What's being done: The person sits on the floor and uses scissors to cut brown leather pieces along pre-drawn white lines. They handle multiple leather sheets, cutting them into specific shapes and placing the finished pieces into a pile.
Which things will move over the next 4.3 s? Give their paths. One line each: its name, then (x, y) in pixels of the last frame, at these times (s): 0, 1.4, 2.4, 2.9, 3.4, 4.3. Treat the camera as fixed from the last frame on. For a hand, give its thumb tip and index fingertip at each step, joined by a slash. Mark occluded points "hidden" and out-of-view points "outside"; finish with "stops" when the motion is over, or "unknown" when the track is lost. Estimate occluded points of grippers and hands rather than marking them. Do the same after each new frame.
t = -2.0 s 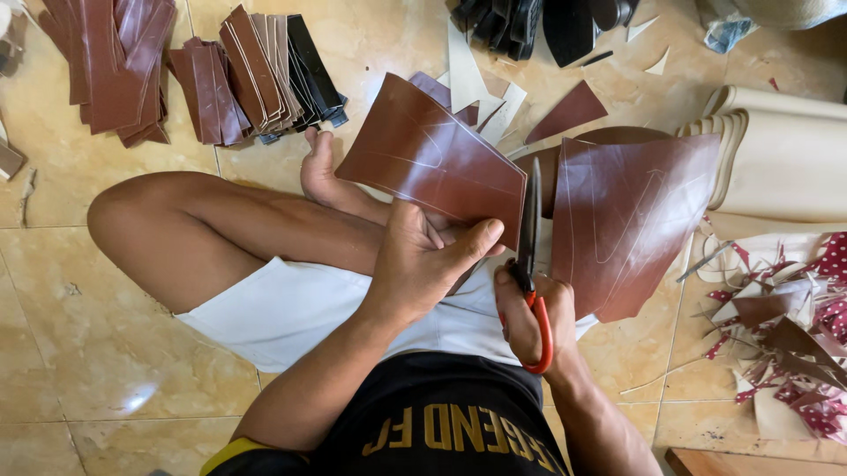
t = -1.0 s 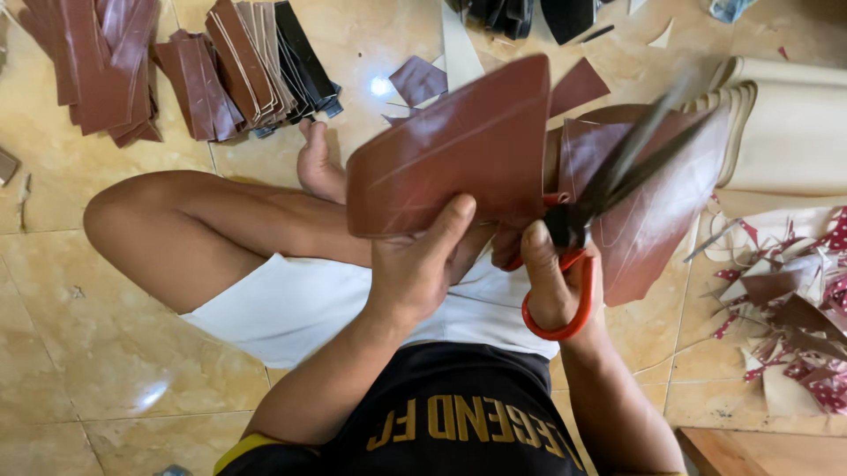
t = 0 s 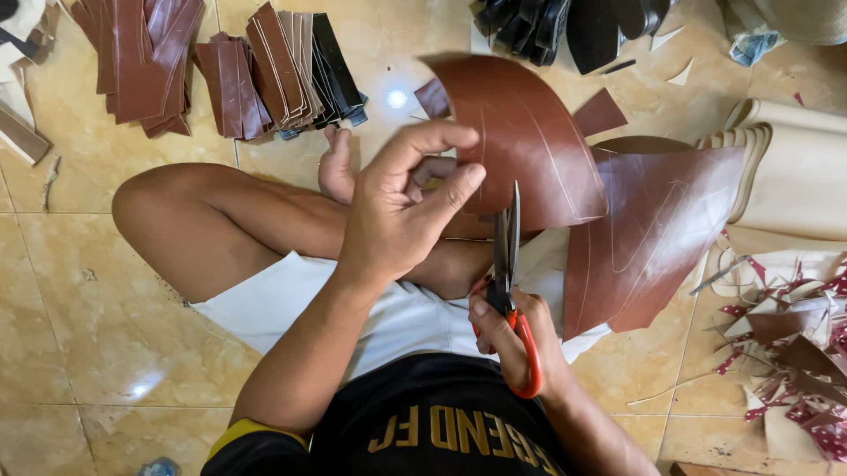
red-handled scissors: (510, 301) (510, 270) (512, 252) (514, 263) (519, 316) (530, 320)
small brown leather piece: (523, 143) (510, 117) (493, 134) (463, 173) (447, 278) (498, 193)
left hand: (481, 173)/(472, 139) (486, 210)/(483, 117) (483, 202)/(474, 112) (443, 188)/(389, 53) (398, 249)/(425, 164) (480, 275)/(475, 175)
right hand: (477, 298)/(476, 310) (480, 272)/(490, 275) (484, 275)/(485, 267) (500, 292)/(485, 289) (529, 353)/(531, 363) (503, 340)/(501, 349)

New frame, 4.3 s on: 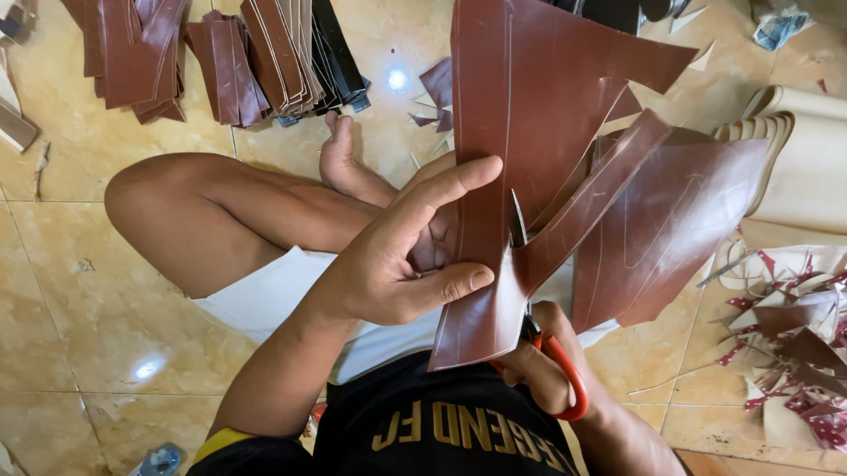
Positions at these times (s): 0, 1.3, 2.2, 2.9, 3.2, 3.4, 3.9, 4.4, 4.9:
red-handled scissors: (532, 324) (527, 235) (546, 278) (614, 261) (521, 300) (511, 298) (520, 298) (537, 303) (527, 300)
small brown leather piece: (510, 198) (526, 293) (467, 267) (470, 205) (439, 134) (455, 145) (453, 152) (464, 168) (438, 174)
left hand: (487, 284)/(485, 179) (511, 238)/(507, 146) (452, 298)/(498, 228) (460, 247)/(457, 230) (426, 182)/(425, 143) (446, 186)/(449, 162) (452, 196)/(455, 176) (448, 213)/(456, 196) (422, 213)/(430, 193)
right hand: (505, 344)/(502, 352) (495, 256)/(504, 224) (524, 289)/(532, 299) (536, 262)/(537, 244) (496, 304)/(505, 307) (486, 308)/(501, 315) (505, 309)/(511, 319) (511, 309)/(541, 323) (511, 305)/(530, 315)

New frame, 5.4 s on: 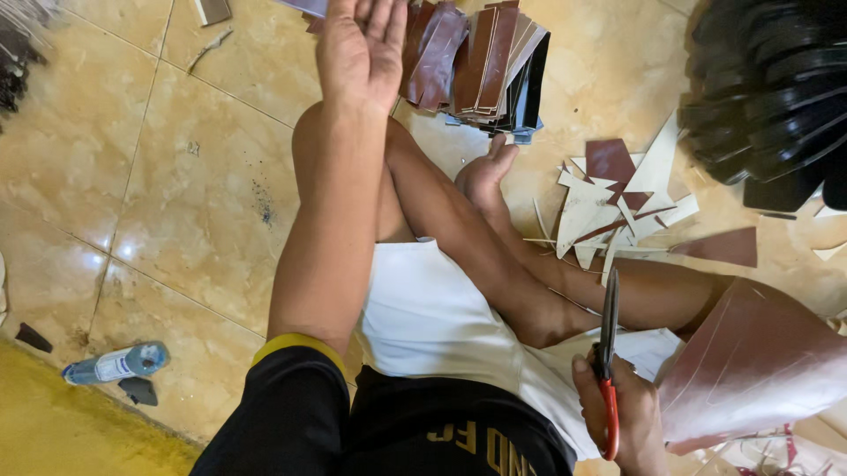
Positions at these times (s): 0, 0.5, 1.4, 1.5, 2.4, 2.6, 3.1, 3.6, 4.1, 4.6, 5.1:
red-handled scissors: (605, 366) (786, 450) outside outside outside (594, 461) (582, 461) (589, 448) (629, 441) outside outside
large brown leather sheet: (754, 364) (754, 364) (693, 349) (686, 351) (681, 346) (685, 355) (673, 360) (680, 376) (695, 403) (663, 397) (663, 401)
right hand: (582, 364)/(590, 373) (758, 431)/(751, 431) outside outside/(570, 475) (568, 470)/outside (583, 454)/(572, 456) (571, 458)/(562, 473) (576, 452)/(566, 460) (618, 437)/(607, 413) outside outside

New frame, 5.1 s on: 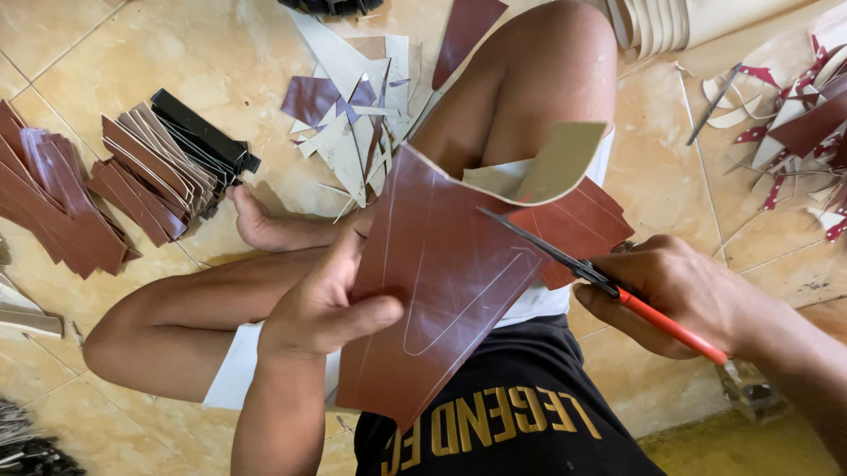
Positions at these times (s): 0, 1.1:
red-handled scissors: (603, 283) (500, 268)
large brown leather sheet: (443, 278) (345, 102)
left hand: (384, 310)/(404, 218) (351, 206)/(321, 134)
right hand: (578, 295)/(597, 299) (470, 283)/(499, 290)

